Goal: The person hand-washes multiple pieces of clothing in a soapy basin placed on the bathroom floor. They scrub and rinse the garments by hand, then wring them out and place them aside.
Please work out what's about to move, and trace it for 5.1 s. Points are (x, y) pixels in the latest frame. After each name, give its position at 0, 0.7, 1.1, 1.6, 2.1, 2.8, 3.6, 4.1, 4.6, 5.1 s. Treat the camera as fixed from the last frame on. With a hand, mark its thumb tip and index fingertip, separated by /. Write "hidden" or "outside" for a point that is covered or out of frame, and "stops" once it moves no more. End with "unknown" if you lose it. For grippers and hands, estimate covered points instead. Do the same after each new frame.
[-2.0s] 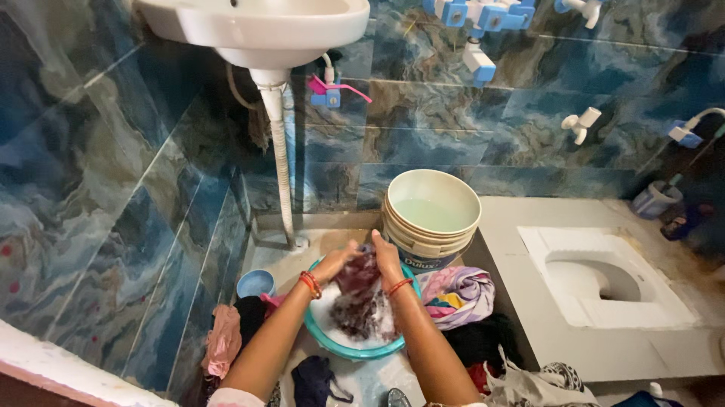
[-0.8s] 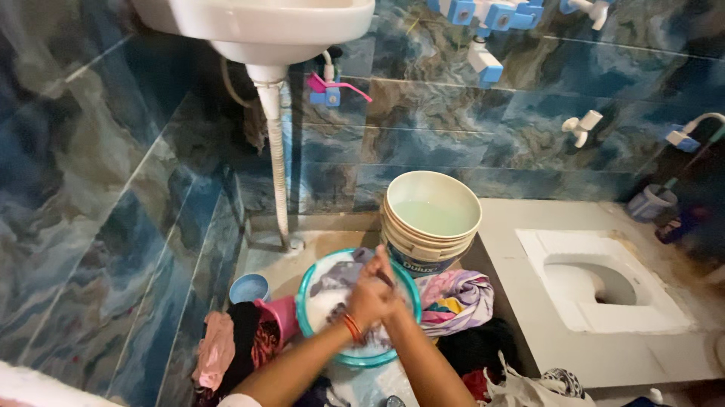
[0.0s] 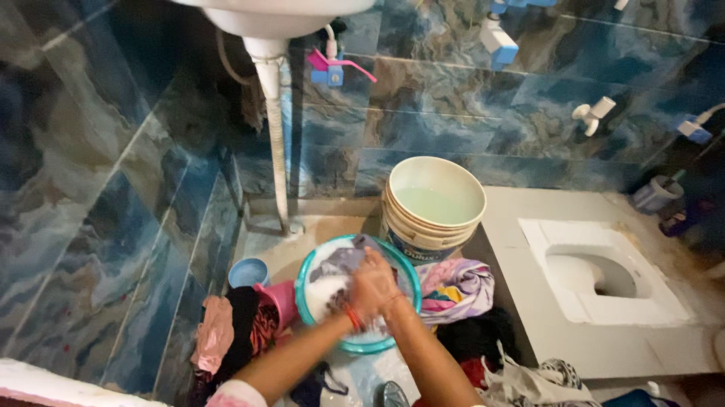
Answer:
maroon garment: (360, 301) (373, 271) (365, 300) (368, 297) (383, 260) (361, 286) (360, 289) (365, 287) (369, 296) (356, 292)
left hand: (382, 269)/(377, 271) (374, 283)/(369, 268) (374, 263)/(369, 253) (377, 271)/(372, 272) (357, 282)/(352, 271) (374, 240)/(372, 232) (345, 247)/(348, 230) (362, 260)/(364, 255) (386, 277)/(380, 280) (376, 260)/(369, 258)
right hand: (358, 260)/(352, 255) (385, 225)/(375, 231) (365, 256)/(362, 250) (359, 276)/(358, 269) (406, 212)/(402, 224) (370, 259)/(374, 248) (377, 270)/(369, 269) (370, 268)/(359, 266) (374, 263)/(359, 263) (364, 282)/(371, 258)

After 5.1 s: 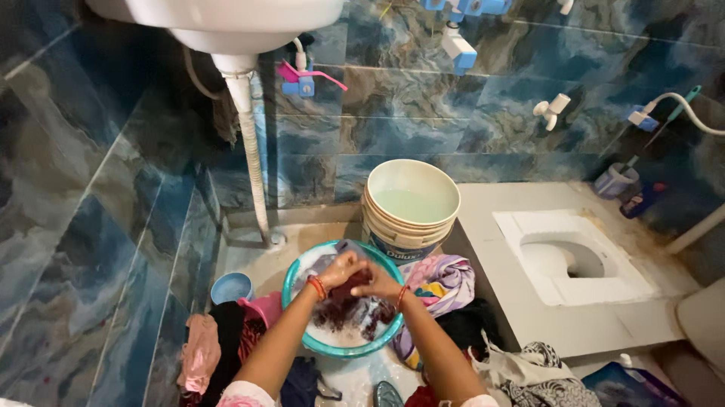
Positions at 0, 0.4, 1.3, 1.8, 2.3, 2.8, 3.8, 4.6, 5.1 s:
maroon garment: (348, 297) (359, 277) (350, 296) (354, 297) (341, 282) (338, 293) (347, 302) (399, 254) (366, 293)
left hand: (364, 264)/(357, 263) (339, 263)/(338, 249) (381, 275)/(379, 269) (351, 253)/(351, 256) (324, 242)/(330, 233) (367, 259)/(362, 263) (338, 259)/(336, 265) (373, 289)/(367, 269) (373, 284)/(369, 279)
right hand: (355, 287)/(359, 263) (375, 248)/(369, 238) (363, 261)/(356, 265) (366, 256)/(354, 266) (370, 280)/(377, 271) (355, 252)/(349, 261) (364, 258)/(352, 261) (398, 234)/(386, 237) (368, 270)/(356, 268)

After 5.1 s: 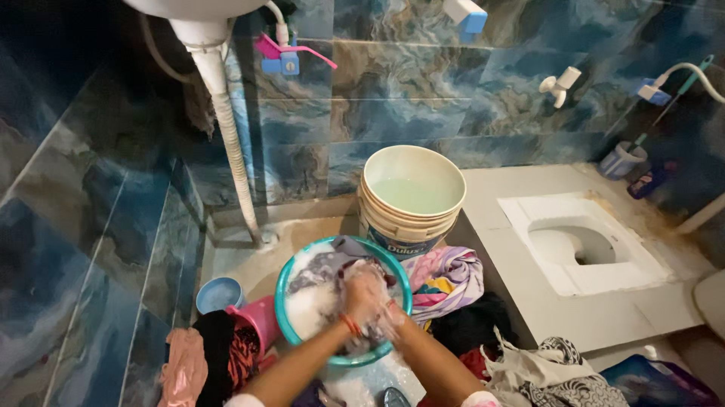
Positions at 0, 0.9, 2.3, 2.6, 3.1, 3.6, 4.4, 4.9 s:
maroon garment: (362, 294) (360, 285) (357, 304) (363, 298) (360, 310) (378, 287) (362, 305) (369, 293)
left hand: (370, 284)/(366, 279) (361, 301)/(350, 250) (348, 309)/(348, 287) (329, 323)/(342, 309) (357, 305)/(350, 281) (381, 281)/(377, 262) (374, 290)/(370, 285) (337, 336)/(341, 314)
right hand: (365, 268)/(351, 267) (353, 267)/(347, 261) (365, 280)/(361, 285) (362, 312)/(364, 315) (354, 289)/(354, 288) (373, 257)/(371, 256) (368, 272)/(355, 276) (351, 325)/(356, 326)

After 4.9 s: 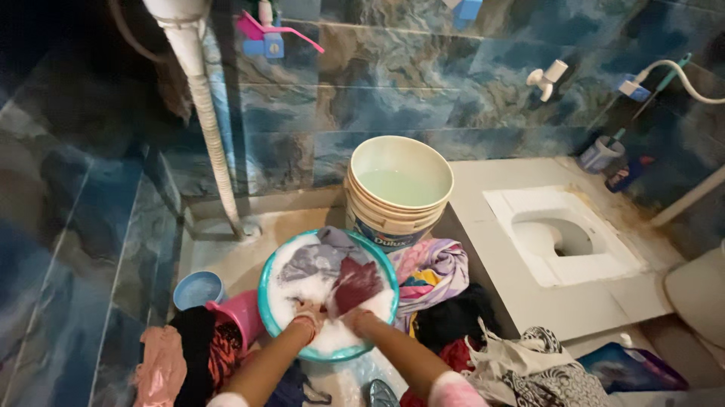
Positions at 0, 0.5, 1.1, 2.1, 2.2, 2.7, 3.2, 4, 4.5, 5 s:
maroon garment: (352, 287) (332, 270) (344, 281) (349, 289) (347, 294) (335, 256) (336, 275) (349, 302) stops
left hand: (320, 331)/(324, 309) (337, 282)/(324, 257) (354, 274)/(346, 267) (323, 321)/(320, 301) (321, 318)/(319, 301) (330, 246)/(317, 230) (328, 260)/(318, 251) (340, 281)/(335, 272) (355, 284)/(354, 276) (316, 328)/(320, 321)
right hand: (334, 319)/(339, 321) (358, 232)/(348, 239) (351, 250)/(340, 251) (335, 317)/(337, 317) (326, 323)/(329, 321) (318, 276)/(314, 261) (361, 264)/(336, 265) (347, 281)/(332, 278) (345, 281)/(332, 282) (324, 290)/(317, 297)

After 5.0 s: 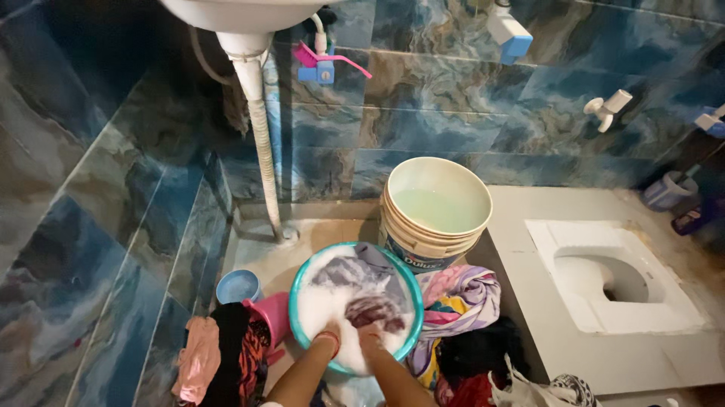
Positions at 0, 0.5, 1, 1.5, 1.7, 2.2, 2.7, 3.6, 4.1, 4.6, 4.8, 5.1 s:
maroon garment: (373, 313) (362, 299) (362, 332) (374, 326) (360, 325) (371, 339) stops
left hand: (343, 334)/(347, 328) (358, 300)/(360, 289) (357, 292)/(352, 282) (368, 311)/(362, 300) (345, 308)/(339, 297) (337, 334)/(332, 339) (334, 336)/(330, 342) (340, 346)/(332, 349) (334, 365)/(331, 368) (344, 367)/(330, 366) (346, 369)/(332, 367) (350, 372)/(334, 372)
right hand: (354, 300)/(347, 305) (384, 275)/(376, 277) (366, 303)/(360, 309) (366, 292)/(362, 300) (374, 292)/(364, 295) (370, 331)/(376, 324) (370, 334)/(376, 330) (363, 337)/(373, 338) (357, 355)/(366, 355) (357, 355)/(369, 361) stops

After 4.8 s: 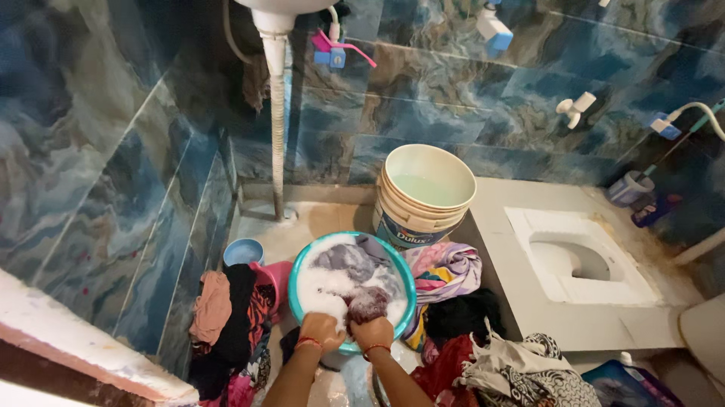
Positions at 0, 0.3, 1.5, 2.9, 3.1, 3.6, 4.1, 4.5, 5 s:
maroon garment: (365, 305) (365, 305) (365, 305) (369, 282) (365, 274) (379, 271) (387, 264) (376, 272) (364, 270)
left hand: (343, 332)/(329, 332) (346, 335)/(331, 335) (348, 335)/(332, 336) (340, 316)/(328, 313) (340, 286)/(333, 291) (370, 254)/(366, 257) (382, 244)/(375, 243) (364, 251)/(357, 249) (345, 292)/(342, 288)
right hand: (353, 321)/(366, 329) (353, 322)/(364, 327) (355, 322)/(367, 329) (346, 290)/(352, 294) (367, 250)/(362, 257) (389, 246)/(375, 247) (377, 247)/(368, 249) (371, 250)/(358, 254) (365, 294)/(368, 281)

